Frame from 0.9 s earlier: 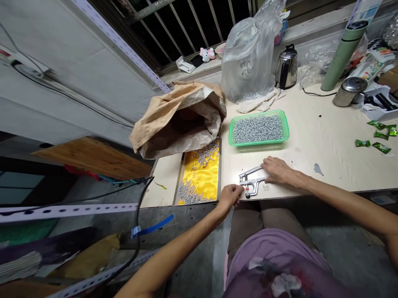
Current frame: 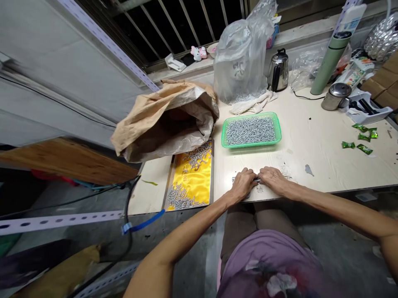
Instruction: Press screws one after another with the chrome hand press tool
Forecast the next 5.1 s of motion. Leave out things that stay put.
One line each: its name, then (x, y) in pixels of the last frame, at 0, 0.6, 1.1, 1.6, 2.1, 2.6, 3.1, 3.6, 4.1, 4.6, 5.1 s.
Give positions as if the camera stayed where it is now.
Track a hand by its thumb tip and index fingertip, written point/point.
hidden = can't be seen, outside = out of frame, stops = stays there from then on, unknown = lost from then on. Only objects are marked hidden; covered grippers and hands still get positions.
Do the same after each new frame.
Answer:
chrome hand press tool: (256, 179) (240, 183) (245, 176) (241, 182) (241, 182) (241, 182) (242, 179) (244, 181) (244, 185) (243, 186) (252, 181)
small silver screw: hidden hidden hidden hidden hidden hidden (235, 183) (237, 185) (237, 191) (236, 195) hidden
left hand: (256, 182)/(256, 180) (267, 199)/(268, 187) (258, 187)/(262, 181) (180, 185)/(185, 185) (178, 186)/(182, 186) (185, 180)/(184, 181) (237, 184)/(234, 186) (239, 186)/(236, 190) (244, 195)/(235, 198) (243, 194)/(234, 200) (253, 188)/(254, 173)
right hand: (260, 180)/(260, 180) (250, 169)/(250, 171) (224, 187)/(226, 190) (244, 129)/(239, 121) (248, 163)/(242, 159) (248, 176)/(243, 174) (253, 180)/(249, 175) (261, 183)/(255, 181) (256, 190)/(251, 173) stops

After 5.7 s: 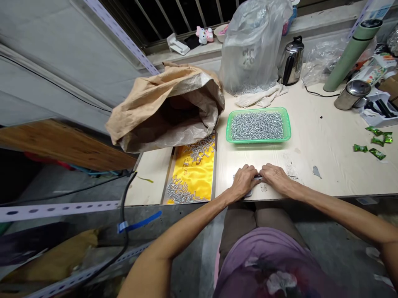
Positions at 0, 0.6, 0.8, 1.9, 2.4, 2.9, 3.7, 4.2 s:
chrome hand press tool: (257, 177) (244, 180) (240, 182) (241, 180) (244, 181) stops
left hand: (261, 179)/(256, 178) (269, 195)/(269, 181) (272, 197)/(270, 182) (192, 193)/(193, 195) (237, 184)/(236, 187) (239, 189)/(236, 193) (239, 190)/(232, 198) (238, 192)/(234, 197)
right hand: (260, 178)/(262, 179) (263, 159)/(263, 160) (244, 169)/(243, 170) (251, 160)/(247, 157) (260, 187)/(257, 182) (263, 183)/(258, 182) (260, 186)/(255, 167) (260, 188)/(253, 165)

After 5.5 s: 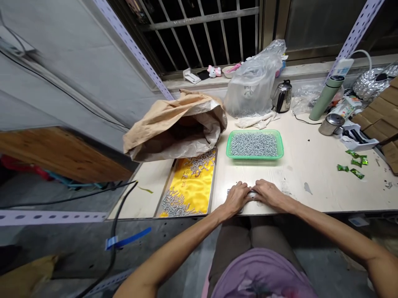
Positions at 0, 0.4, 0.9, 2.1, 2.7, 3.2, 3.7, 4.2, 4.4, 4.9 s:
chrome hand press tool: (251, 193) (239, 189) (239, 192) (237, 190) (239, 189) (240, 190) (240, 188) (245, 193) stops
small silver screw: hidden hidden hidden hidden hidden hidden (193, 192) (238, 199) (238, 201) (239, 202)
left hand: (252, 197)/(250, 192) (260, 194)/(263, 188) (259, 203)/(265, 194) (186, 182)/(189, 185) (177, 197)/(180, 199) (178, 198)/(182, 199) (194, 196)/(197, 195) (238, 197)/(236, 201) (240, 199)/(238, 203) (239, 203)/(239, 206)
right hand: (253, 196)/(253, 193) (257, 171)/(256, 172) (234, 195)/(236, 198) (251, 186)/(250, 188) (250, 191)/(249, 195) (252, 193)/(249, 193) (254, 191)/(252, 193) (262, 192)/(258, 194) stops

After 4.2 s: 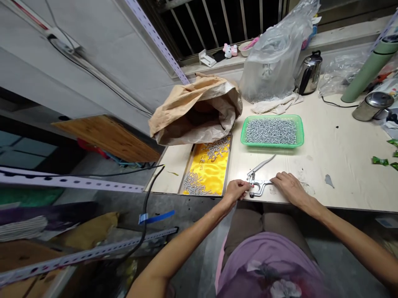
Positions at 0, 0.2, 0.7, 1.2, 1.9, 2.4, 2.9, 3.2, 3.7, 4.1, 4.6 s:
chrome hand press tool: (258, 180) (258, 182) (258, 181) (258, 181) (260, 181) (270, 174) (270, 174) (257, 182) stops
left hand: (252, 184)/(249, 187) (253, 186)/(251, 189) (252, 189)/(252, 192) (254, 191)/(252, 193) (256, 188)/(253, 188) (269, 184)/(268, 173) (270, 181)/(269, 173) (253, 176)/(251, 175) (249, 191)/(247, 195) (248, 191)/(243, 197) (247, 149)/(247, 144)
right hand: (276, 182)/(272, 183) (276, 182)/(273, 183) (277, 182)/(274, 185) (271, 189)/(265, 164) (270, 183)/(271, 173) (275, 179)/(270, 172) (273, 177)/(270, 172) (272, 185)/(265, 177) (270, 182)/(269, 186) stops

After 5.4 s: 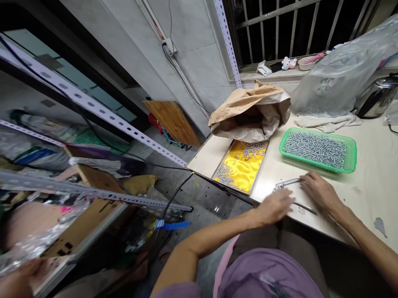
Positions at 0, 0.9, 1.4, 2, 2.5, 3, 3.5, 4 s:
chrome hand press tool: (289, 190) (285, 195) (286, 196) (287, 197) (286, 196) (299, 198) (303, 197) (303, 199)
left hand: (286, 200)/(287, 193) (242, 176)/(242, 177) (279, 200)/(276, 202) (280, 204)/(274, 204) (279, 200)/(271, 203) (294, 205)/(304, 187) (302, 203)/(303, 197) (304, 206)/(303, 200)
right hand: (303, 181)/(299, 181) (301, 205)/(295, 203) (300, 203)/(298, 204) (295, 209)/(295, 187) (299, 204)/(299, 192) (310, 214)/(310, 195) (308, 206)/(309, 200) (307, 209)/(308, 197)

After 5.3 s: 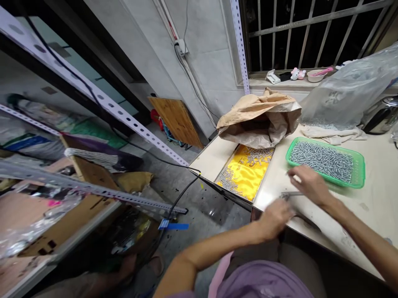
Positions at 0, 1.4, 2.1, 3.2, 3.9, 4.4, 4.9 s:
chrome hand press tool: hidden (290, 208) (290, 208) (305, 214) (308, 218) (287, 208) (295, 208)
right hand: (290, 175)/(286, 177) (305, 219)/(300, 219) (300, 224)/(302, 199) (310, 231)/(312, 209) (311, 224)/(313, 222) (314, 199)/(313, 199) (273, 196)/(273, 198)

